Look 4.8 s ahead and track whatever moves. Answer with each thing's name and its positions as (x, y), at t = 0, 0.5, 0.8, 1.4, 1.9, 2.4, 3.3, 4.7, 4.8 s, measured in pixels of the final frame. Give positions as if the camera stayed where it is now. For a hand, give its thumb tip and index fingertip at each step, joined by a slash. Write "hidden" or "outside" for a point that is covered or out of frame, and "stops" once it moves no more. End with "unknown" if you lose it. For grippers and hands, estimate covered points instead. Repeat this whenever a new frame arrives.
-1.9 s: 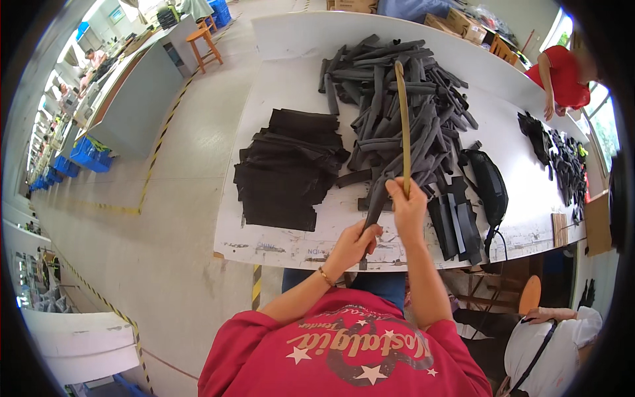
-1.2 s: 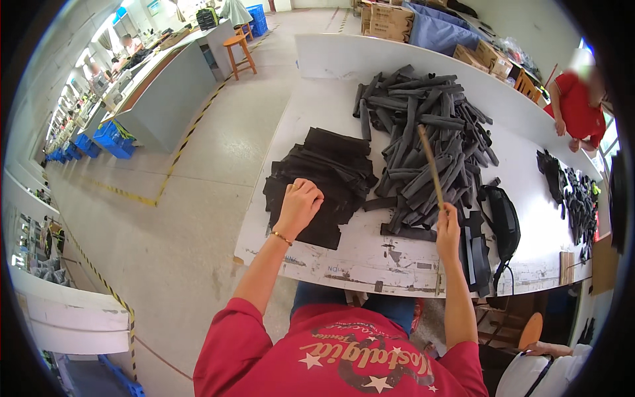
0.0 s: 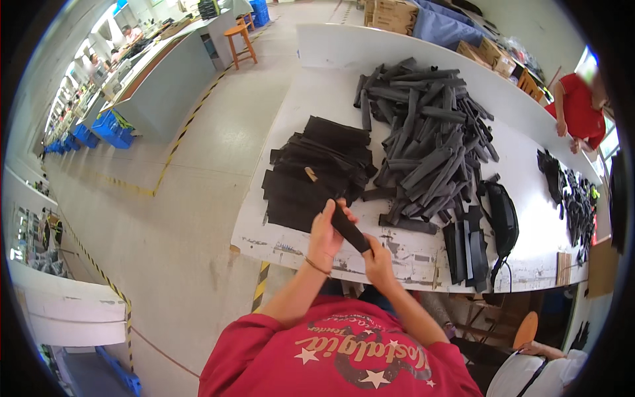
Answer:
long wooden stick: (340, 218) (353, 242) (356, 269) (368, 186) (390, 177) (498, 135) (467, 141) (373, 215) (370, 215)
dark gray fabric tube: (342, 220) (344, 220) (328, 217) (362, 220) (392, 244) (399, 256) (416, 211) hidden hidden
left hand: (331, 199)/(343, 201) (335, 191)/(342, 202) (311, 176)/(320, 193) (331, 189)/(339, 198) (401, 229)/(401, 234) (390, 272)/(386, 285) (386, 218)/(389, 217) (311, 192)/(311, 191) (310, 193)/(309, 192)
right hand: (365, 250)/(362, 237) (370, 280)/(368, 280) (382, 306)/(383, 305) (378, 235)/(380, 228) (408, 222)/(410, 222) (483, 182)/(474, 187) (440, 181)/(435, 189) (409, 235)/(409, 230) (407, 234)/(407, 229)

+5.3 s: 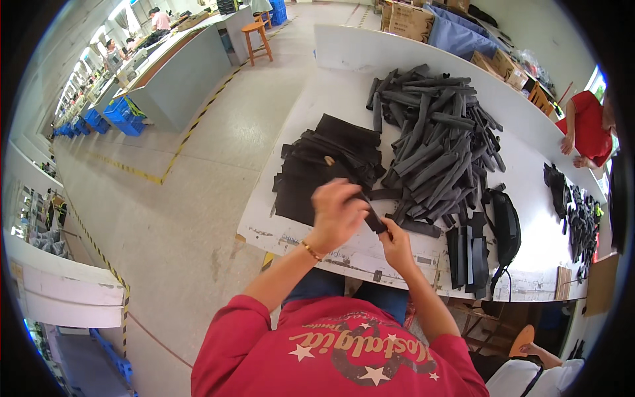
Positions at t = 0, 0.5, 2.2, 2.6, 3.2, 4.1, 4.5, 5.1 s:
long wooden stick: (357, 197) (350, 214) (393, 204) (403, 165) (421, 177) (435, 144) (393, 167) (427, 157)
dark gray fabric tube: (361, 202) (351, 218) (366, 220) (367, 228) (368, 216) (402, 205) (379, 210) (380, 235)
left hand: (360, 210)/(358, 198) (343, 202)/(352, 203) (326, 185)/(336, 196) (350, 188)/(353, 199) (335, 189)/(342, 198) (367, 220)/(373, 228) (369, 188)/(378, 195) (384, 207)/(385, 213)
right hand: (382, 233)/(378, 221) (363, 252)/(365, 243) (384, 243)/(390, 236) (392, 211)/(388, 214) (399, 221)/(393, 212) (420, 194)/(415, 199) (387, 219)/(387, 224) (399, 204)/(397, 206)

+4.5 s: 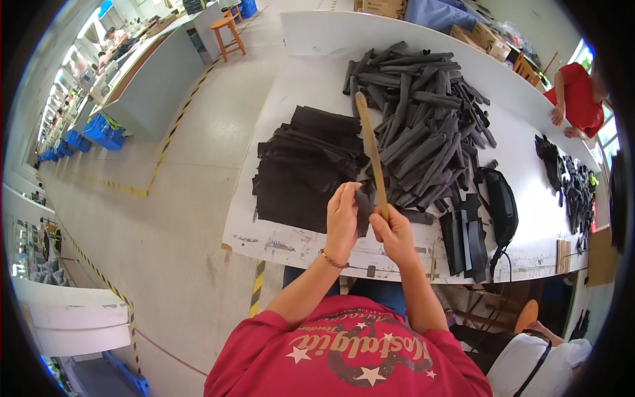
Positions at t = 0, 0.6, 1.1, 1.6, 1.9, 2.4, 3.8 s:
long wooden stick: (375, 159) (411, 145) (392, 154) (393, 157) (410, 158) (490, 136) (323, 214)
dark gray fabric tube: (364, 206) (367, 233) (367, 227) (375, 233) (371, 223) (450, 162) hidden
left hand: (350, 185)/(362, 191) (369, 202)/(371, 208) (363, 210)/(367, 225) (373, 220)/(372, 228) (369, 220)/(368, 227) (346, 231)/(346, 230) (303, 203)/(297, 196)
right hand: (373, 215)/(375, 220) (385, 198)/(383, 200) (382, 204)/(379, 202) (385, 207)/(384, 201) (402, 202)/(395, 206) (479, 164)/(478, 165) (353, 243)/(349, 232)

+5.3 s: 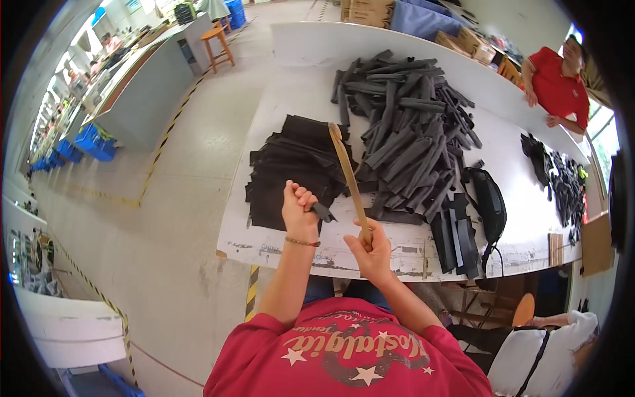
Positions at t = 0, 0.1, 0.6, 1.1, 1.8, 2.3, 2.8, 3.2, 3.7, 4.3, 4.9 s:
long wooden stick: (351, 184) (339, 180) (321, 185) (408, 131) (398, 105) (406, 115) (380, 146) (468, 125) (390, 173) (354, 196) (361, 213)
dark gray fabric tube: (319, 210) (320, 211) (345, 222) (373, 213) (384, 200) (385, 193) (361, 212) (413, 177) (425, 146) stops
left hand: (287, 180)/(293, 187) (286, 182)/(292, 189) (354, 224)/(353, 206) (365, 219)/(360, 225) (383, 219)/(384, 217) (360, 209)/(356, 201) (353, 190)/(359, 198) (371, 238)/(372, 242) (316, 165)/(319, 160) (313, 181)/(313, 178) (311, 188)/(309, 186)
right hand: (348, 238)/(355, 227) (341, 234)/(347, 223) (349, 224)/(348, 225) (384, 191)/(380, 198) (397, 166)/(394, 175) (408, 165)/(401, 173) (373, 202)/(375, 205) (438, 160)/(433, 162) (406, 214)/(405, 209) (373, 233)/(372, 228) (382, 248)/(381, 244)

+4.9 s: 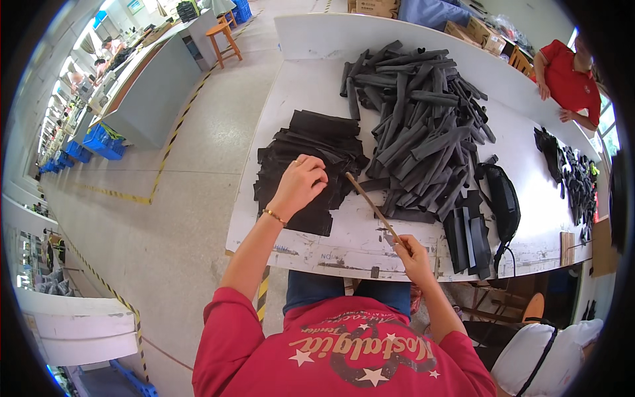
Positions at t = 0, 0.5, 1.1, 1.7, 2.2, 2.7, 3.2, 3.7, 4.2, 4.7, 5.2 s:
long wooden stick: (375, 209) (369, 212) (375, 232) (325, 223) (333, 238) (367, 247) (309, 232) (300, 221) (361, 163) (378, 161) (461, 102)
dark gray fabric tube: hidden hidden (317, 202) (329, 224) (325, 224) (357, 232) (353, 229) (324, 229) (347, 227) (365, 235) (403, 182)
left hand: (324, 184)/(322, 182) (326, 212)/(328, 209) (324, 202)/(324, 200) (311, 199)/(314, 195) (309, 195)/(317, 197) (276, 202)/(288, 202) (313, 238)/(307, 225) (312, 235)/(305, 219) (328, 220)/(324, 195) (378, 221)/(374, 222) (366, 260)/(365, 263)
right hand: (396, 246)/(395, 242) (385, 249)/(384, 244) (405, 260)/(403, 255) (353, 252)/(350, 246) (356, 276)/(352, 274) (393, 280)/(389, 280) (348, 239)/(350, 232) (335, 237)/(339, 229) (357, 215)/(355, 219) (380, 207)/(378, 210) (433, 145)/(426, 151)

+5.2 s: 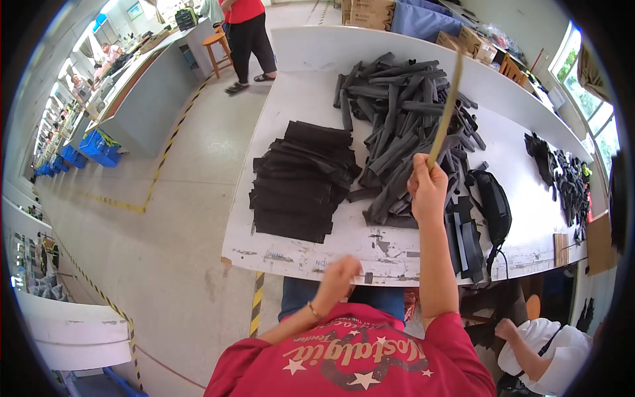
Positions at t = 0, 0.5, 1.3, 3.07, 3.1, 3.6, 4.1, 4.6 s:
long wooden stick: (447, 111) (469, 129) (354, 169) (316, 237) (322, 246) (338, 258) (367, 290) (375, 236)
dark gray fabric tube: (393, 191) (404, 207) (366, 240) (428, 139) stops
dark gray fabric tube: hidden hidden hidden (317, 237) (315, 236) (326, 237) (309, 242) (344, 192)
left hand: (359, 267)/(358, 270) (388, 256)/(387, 255) (342, 213)/(347, 220) (303, 215)/(314, 217) (302, 214)/(312, 216) (316, 208)/(325, 215) (265, 196)/(282, 202) (317, 203)/(334, 212)
right hand: (421, 153)/(415, 159) (430, 165)/(425, 166) (356, 220)/(359, 219) (344, 265)/(344, 259) (345, 270)/(345, 267) (352, 285)/(353, 290) (403, 314)/(405, 320) (399, 267)/(398, 275)

